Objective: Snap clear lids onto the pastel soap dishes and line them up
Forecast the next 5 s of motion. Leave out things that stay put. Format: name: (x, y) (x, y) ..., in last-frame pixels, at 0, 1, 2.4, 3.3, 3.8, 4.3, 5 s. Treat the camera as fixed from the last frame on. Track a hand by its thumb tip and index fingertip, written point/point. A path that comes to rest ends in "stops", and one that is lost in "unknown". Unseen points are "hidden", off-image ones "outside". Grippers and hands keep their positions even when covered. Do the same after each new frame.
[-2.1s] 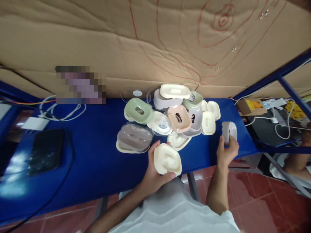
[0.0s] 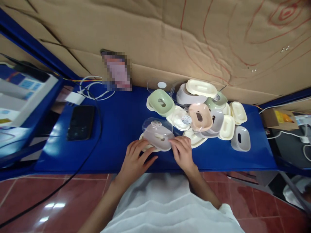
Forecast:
lavender slotted soap dish: (159, 137) (165, 137) (154, 153) (265, 148) (262, 152) (259, 150) (259, 150)
clear lid with sticker: (157, 128) (144, 120) (154, 149) (267, 145) (263, 151) (260, 148) (260, 148)
cream soap dish tray: (150, 144) (133, 142) (154, 160) hidden hidden hidden hidden
green slotted soap dish: (161, 102) (161, 102) (161, 102) (161, 102) (162, 103) (149, 146) (150, 158)
cream soap dish tray: (150, 105) (150, 105) (150, 105) (150, 105) (150, 105) (150, 105) (147, 123)
clear lid with sticker: (184, 120) (184, 120) (184, 120) (184, 120) (184, 120) (180, 137) (142, 108)
left hand: (153, 154)/(154, 150) (131, 155)/(133, 152) (148, 161)/(151, 151) (149, 160)/(154, 149) (161, 119)/(169, 110) (147, 162)/(156, 160) (142, 170)/(147, 167)
right hand: (174, 145)/(167, 141) (168, 153)/(166, 147) (164, 163)/(163, 153) (247, 152)/(278, 155) (239, 150)/(252, 143) (194, 132)/(187, 127) (165, 136)/(152, 128)

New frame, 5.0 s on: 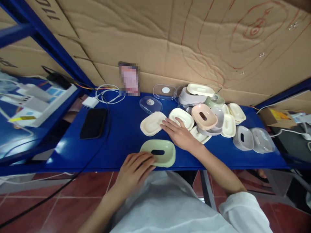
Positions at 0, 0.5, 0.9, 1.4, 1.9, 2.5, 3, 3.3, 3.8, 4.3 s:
green slotted soap dish: (158, 153) (152, 134) (153, 133) (145, 143) (144, 144) (145, 144) (132, 127) stops
cream soap dish tray: (153, 124) (153, 138) (153, 136) (146, 144) hidden hidden hidden hidden hidden hidden
clear lid with sticker: (151, 104) (151, 104) (151, 104) (146, 113) (144, 141) (145, 142) (132, 124) stops
pink slotted soap dish: (204, 116) (204, 116) (204, 116) (204, 116) (204, 116) (204, 116) (204, 116) (204, 116) (201, 128) (170, 148)
cream soap dish tray: (200, 134) (200, 134) (200, 134) (200, 134) (200, 134) (200, 134) (198, 136) (178, 152) (169, 150) (164, 157)
left hand: (151, 164)/(156, 160) (150, 145)/(154, 141) (148, 146)/(153, 140) (139, 155)/(138, 143) (139, 155)/(134, 138) (142, 156)/(134, 140) (148, 150)/(150, 137) (171, 164)/(173, 154) (161, 160)/(164, 149) (160, 160)/(161, 143)
right hand: (171, 133)/(159, 126) (165, 148)/(160, 135) (163, 140)/(157, 136) (148, 121)/(147, 109) (153, 155)/(142, 148) (154, 155)/(141, 150) (190, 149)/(189, 138) (194, 147)/(192, 135) (201, 139)/(199, 133) (176, 162)/(171, 153)

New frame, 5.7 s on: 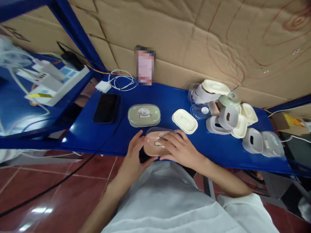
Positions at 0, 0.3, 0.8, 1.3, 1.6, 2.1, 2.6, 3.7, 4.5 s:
pink slotted soap dish: (158, 144) (158, 144) (158, 145) (156, 144) (150, 138) (150, 117) stops
clear lid with sticker: (159, 138) (159, 141) (159, 143) (157, 142) (151, 136) (151, 115) stops
cream soap dish tray: (185, 121) (185, 121) (185, 121) (185, 121) (185, 121) (174, 135) (181, 142) (172, 142) hidden
lavender slotted soap dish: (217, 126) (217, 126) (217, 126) (217, 126) (217, 126) (217, 126) (198, 132) (174, 141) (166, 145)
clear lid with sticker: (201, 111) (201, 111) (201, 111) (201, 111) (201, 111) (201, 111) (201, 111) (206, 116) (169, 144)
left hand: (155, 155)/(147, 139) (153, 156)/(153, 142) (150, 156)/(151, 147) (150, 156)/(148, 143) (145, 150)/(142, 138) (161, 144)/(172, 137) (173, 151)/(179, 141) (164, 151)/(169, 145) (159, 156)/(159, 137)
right hand: (160, 154)/(160, 143) (163, 155)/(156, 150) (168, 156)/(155, 156) (166, 153)/(152, 154) (168, 146)/(165, 132) (200, 135)/(197, 122) (199, 144)/(198, 133) (194, 129)/(197, 117) (174, 159)/(164, 148)

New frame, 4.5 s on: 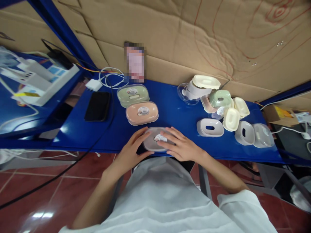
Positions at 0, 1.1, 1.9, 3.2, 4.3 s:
lavender slotted soap dish: (157, 140) (168, 141) (168, 140) (162, 90) (162, 90)
clear lid with sticker: (159, 138) (170, 139) (170, 139) (163, 88) (163, 88)
lavender slotted soap dish: (210, 127) (210, 127) (210, 127) (212, 126) (174, 132)
cream soap dish tray: (231, 119) (231, 119) (231, 119) (231, 119) (191, 135)
left hand: (152, 151)/(151, 132) (162, 149)/(165, 134) (162, 149)/(165, 134) (159, 143)/(163, 133) (163, 143)/(167, 140)
right hand: (166, 152)/(157, 143) (178, 153)/(169, 146) (178, 152)/(170, 144) (197, 122)/(199, 113) (198, 151)/(193, 144)

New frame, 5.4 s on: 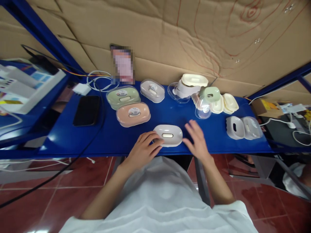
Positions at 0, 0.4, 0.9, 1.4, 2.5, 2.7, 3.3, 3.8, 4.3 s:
lavender slotted soap dish: (168, 135) (166, 136) (166, 137) (166, 138) (163, 108) stops
clear lid with sticker: (204, 109) (196, 117) (183, 116) (167, 135) (163, 105) stops
cream soap dish tray: (195, 80) (195, 80) (195, 80) (195, 80) (195, 80) (195, 81) (197, 104) (183, 127) (182, 129)
clear lid with sticker: (178, 92) (178, 92) (178, 92) (178, 92) (178, 92) (178, 92) (177, 91) (171, 67) (179, 126)
left hand: (160, 146)/(165, 143) (158, 146)/(160, 143) (159, 148)/(161, 141) (160, 148)/(160, 129) (157, 142)/(159, 132) (158, 141)/(162, 133) (172, 88)/(169, 82) (165, 66)/(172, 53) (178, 134)/(187, 134)
right hand: (183, 137)/(185, 124) (193, 127)/(200, 118) (179, 126)/(188, 121) (176, 151)/(170, 139) (176, 101)/(174, 97) (186, 92)/(184, 85) (189, 114)/(190, 109) (181, 133)/(180, 122) (184, 138)/(185, 124)

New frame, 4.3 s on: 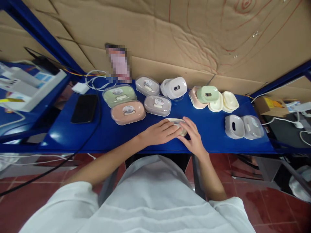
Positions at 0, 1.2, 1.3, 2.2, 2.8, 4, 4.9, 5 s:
lavender slotted soap dish: (234, 127) (234, 127) (234, 127) (234, 127) (234, 127) (234, 127) (178, 123) (179, 123)
green slotted soap dish: (208, 94) (171, 125) (169, 126) (170, 129) (170, 131) (146, 110) (118, 90) (119, 89)
cream soap dish tray: (176, 127) (170, 130) (168, 130) hidden hidden hidden hidden hidden
clear lid with sticker: (174, 124) (143, 129) (145, 127) (171, 127) (171, 128) (145, 105) (117, 84) (117, 83)
left hand: (172, 133)/(181, 133) (138, 141)/(139, 133) (141, 140)/(143, 132) (165, 140)/(172, 130) (163, 140)/(170, 129) (142, 123)/(139, 110) (119, 101)/(111, 86) (120, 101)/(111, 86)
right hand: (178, 137)/(179, 123) (171, 136)/(166, 130) (170, 136)/(164, 132) (177, 139)/(179, 126) (176, 141)/(175, 130) (209, 131)/(221, 120) (185, 136)/(181, 130) (184, 136)/(181, 129)

